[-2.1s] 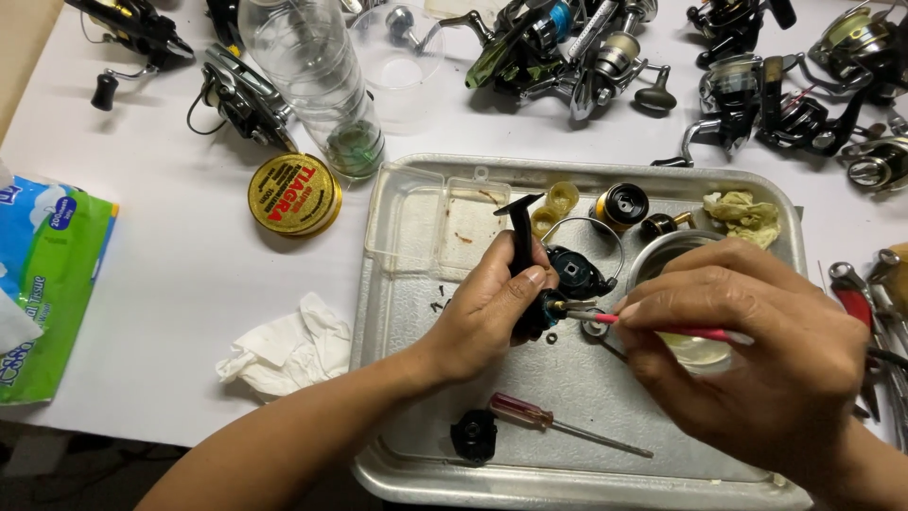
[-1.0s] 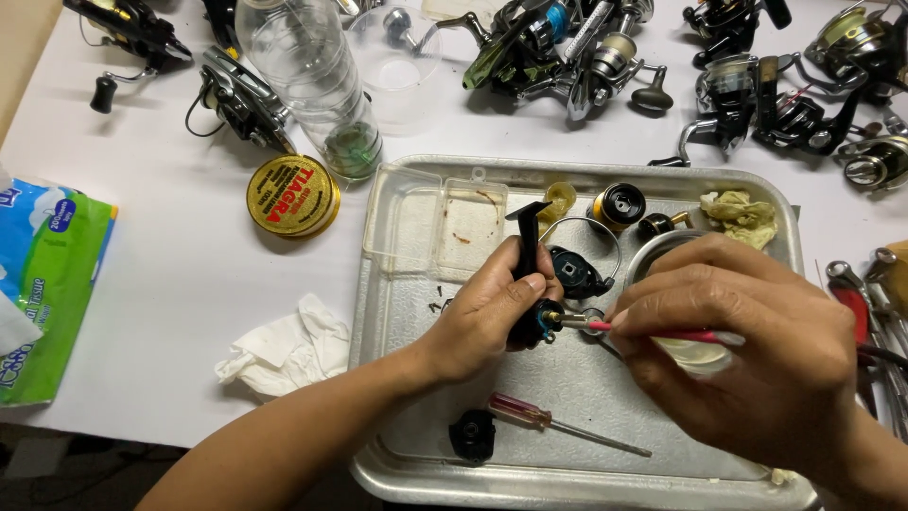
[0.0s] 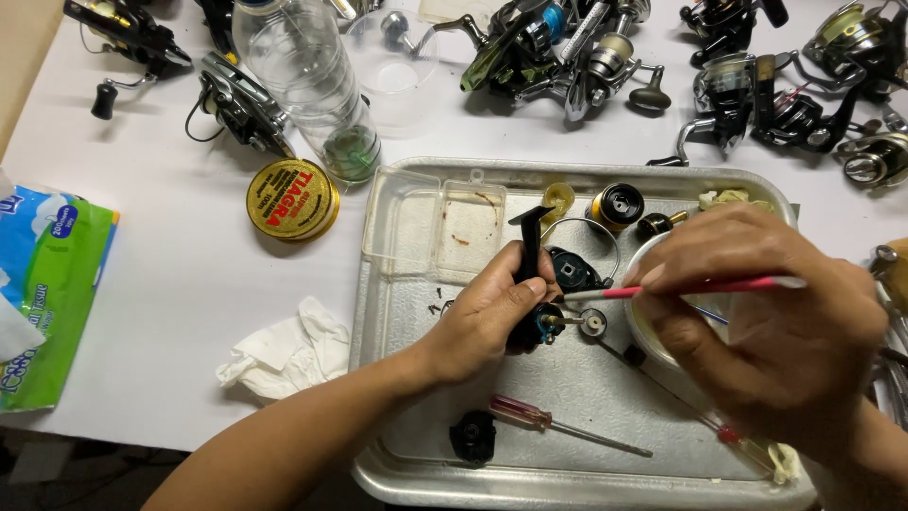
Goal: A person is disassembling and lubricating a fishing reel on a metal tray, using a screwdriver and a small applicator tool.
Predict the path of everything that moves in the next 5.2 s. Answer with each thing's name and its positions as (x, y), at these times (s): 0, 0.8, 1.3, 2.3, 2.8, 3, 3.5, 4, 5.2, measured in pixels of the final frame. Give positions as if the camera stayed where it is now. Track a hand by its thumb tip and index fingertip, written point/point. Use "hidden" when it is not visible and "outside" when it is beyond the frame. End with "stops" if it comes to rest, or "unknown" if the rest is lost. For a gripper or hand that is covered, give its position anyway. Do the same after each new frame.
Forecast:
pink-handled brush: (681, 288) (462, 162) (466, 201) (491, 214) stops
black reel body with shaft: (531, 302) (429, 260) (429, 244) (429, 239) (500, 288) (508, 294) (488, 322) (446, 349) (383, 373)
left hand: (541, 281)/(550, 281) (421, 251)/(427, 234) (422, 232)/(423, 216) (428, 230)/(429, 218) (499, 261)/(504, 253) (508, 268)/(516, 257) (479, 296)/(492, 290) (446, 306)/(470, 312) (381, 349)/(409, 317)
right hand: (646, 298)/(659, 278) (462, 153)/(511, 171) (480, 209)/(476, 192) (524, 235)/(526, 224) (506, 343)/(520, 259) (513, 331)/(524, 270) (508, 368)/(515, 299) (464, 385)/(452, 334) (399, 406)/(407, 363)

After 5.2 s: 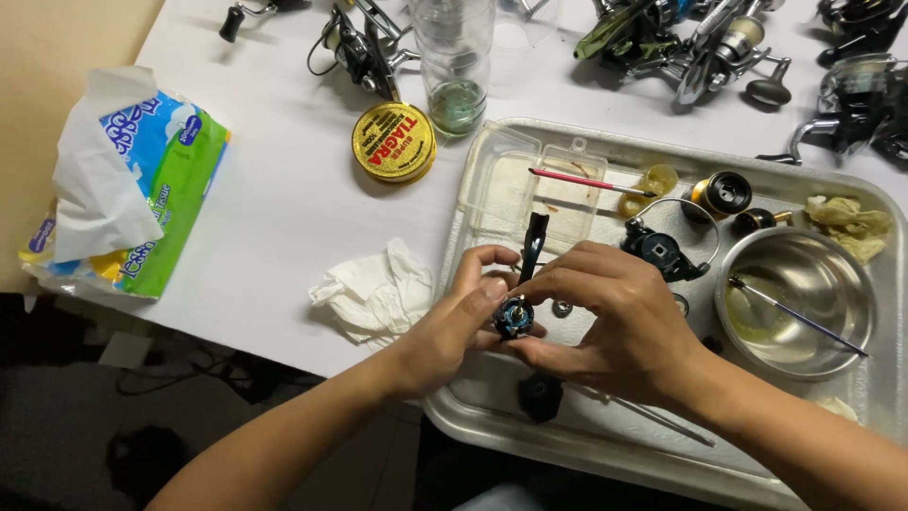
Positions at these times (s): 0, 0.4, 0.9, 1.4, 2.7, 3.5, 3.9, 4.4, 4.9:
black reel body with shaft: (518, 298) (481, 295) (467, 289) (466, 293) hidden (484, 277) stops
small black ring-shaped bearing: (562, 307) hidden hidden hidden (604, 310) (680, 309) (668, 307) (660, 309) (655, 306)
left hand: (500, 282)/(517, 262) (397, 297)/(368, 237) (365, 293)/(326, 246) (372, 299)/(337, 254) (615, 253)/(625, 217) (703, 293)/(715, 284) (686, 297)/(675, 293) (670, 301)/(663, 298) (670, 294)/(660, 296)
right hand: (509, 339)/(522, 300) (471, 328)/(479, 297) (452, 325)/(461, 285) (455, 333)/(457, 283) (606, 305)/(617, 294) (703, 305)/(675, 319) (692, 293)/(684, 327) (685, 293)/(677, 326) (680, 295)/(671, 324)

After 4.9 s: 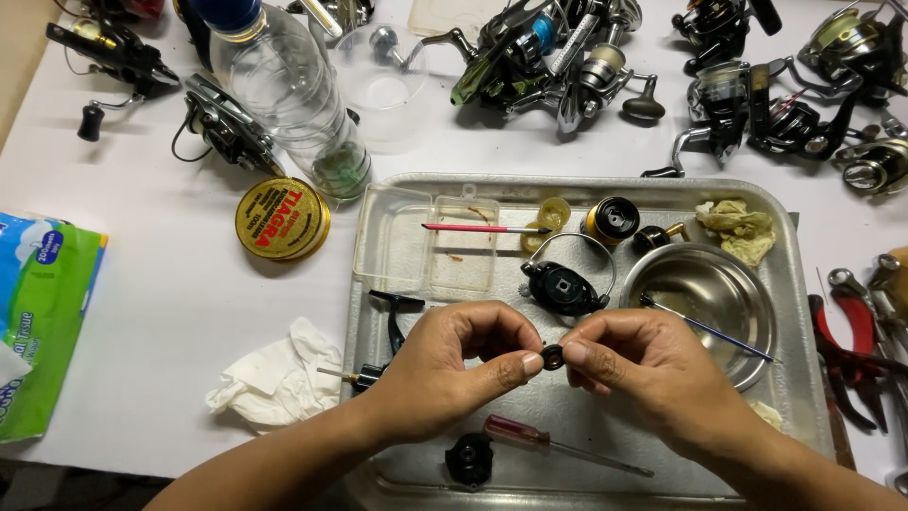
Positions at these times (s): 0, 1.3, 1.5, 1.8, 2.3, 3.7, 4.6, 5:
pink-handled brush: (484, 229) (484, 229) (484, 229) (460, 227) (466, 197) (558, 193) (687, 351) (675, 376)
small black ring-shaped bearing: (552, 356) (533, 360) (530, 358) (532, 355) (529, 347) (528, 346) (537, 364) (539, 368)
left hand: (544, 359)/(540, 358) (535, 379)/(540, 349) (534, 376)/(536, 347) (530, 376)/(537, 335) (529, 368)/(528, 328) (533, 366)/(533, 336) (544, 392)/(532, 360) (547, 395)/(536, 363)
right hand: (564, 349)/(565, 376) (569, 311)/(568, 302) (515, 234)/(514, 213) (475, 238)/(476, 225) (474, 209)/(462, 192) (554, 193)/(561, 186) (706, 355)/(738, 342) (678, 383)/(713, 369)

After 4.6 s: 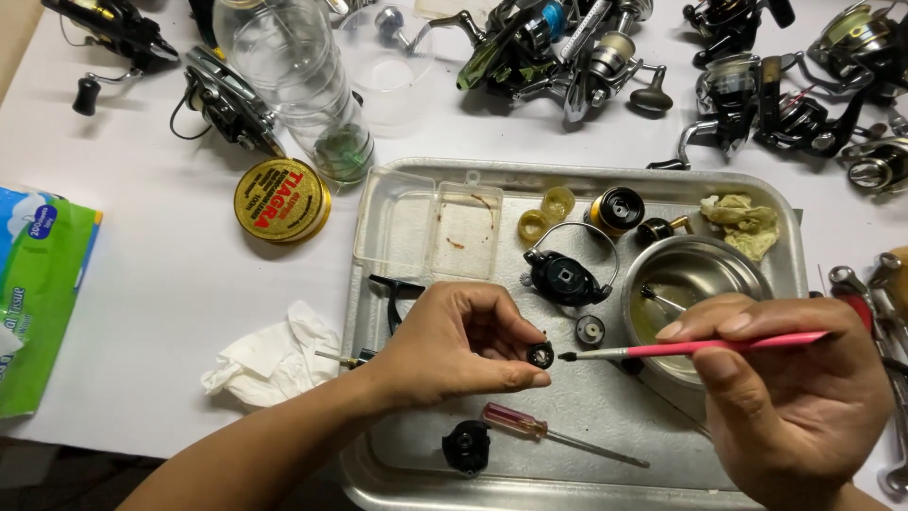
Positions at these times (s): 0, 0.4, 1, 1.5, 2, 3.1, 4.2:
pink-handled brush: (692, 346) (678, 369) (669, 376) (660, 377) (661, 383) (656, 380) (663, 341)
right hand: (714, 349)/(747, 337) (685, 377)/(721, 364) (672, 384)/(701, 367) (657, 386)/(684, 371) (665, 388)/(690, 379) (655, 386)/(677, 373) (670, 338)/(708, 329)

